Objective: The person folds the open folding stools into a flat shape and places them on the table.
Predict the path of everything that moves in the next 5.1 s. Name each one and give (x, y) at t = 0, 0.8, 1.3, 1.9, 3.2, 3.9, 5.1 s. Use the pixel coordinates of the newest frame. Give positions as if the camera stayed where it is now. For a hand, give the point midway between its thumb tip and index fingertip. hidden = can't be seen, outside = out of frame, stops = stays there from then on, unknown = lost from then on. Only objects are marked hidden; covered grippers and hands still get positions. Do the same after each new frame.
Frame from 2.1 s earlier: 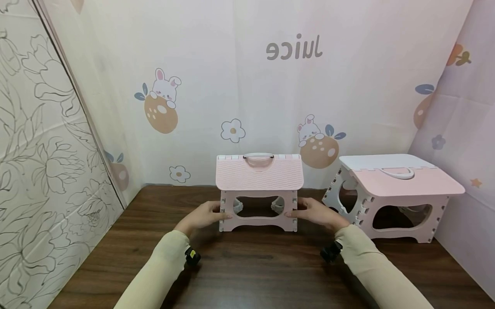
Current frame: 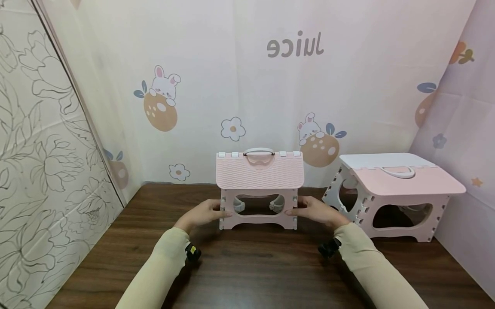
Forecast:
left hand: (240, 212) (240, 211) (240, 212) (240, 212) (230, 191) stops
right hand: (295, 206) (295, 206) (295, 207) (295, 207) (302, 193) (301, 187) (302, 185)

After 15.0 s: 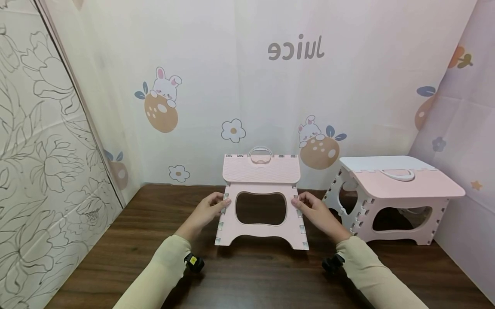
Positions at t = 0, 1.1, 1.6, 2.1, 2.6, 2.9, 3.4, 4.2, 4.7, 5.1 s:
pink and white folding stool: (261, 189) (261, 192) (262, 194) (261, 194) (260, 195) (259, 196) (254, 197) (237, 199) (225, 200) (220, 201)
left hand: (236, 200) (236, 204) (237, 206) (236, 207) (235, 207) (235, 208) (229, 211) (211, 213) (199, 213) (192, 213)
right hand: (302, 203) (302, 209) (303, 210) (302, 212) (302, 213) (301, 213) (295, 215) (277, 218) (265, 223) (258, 225)

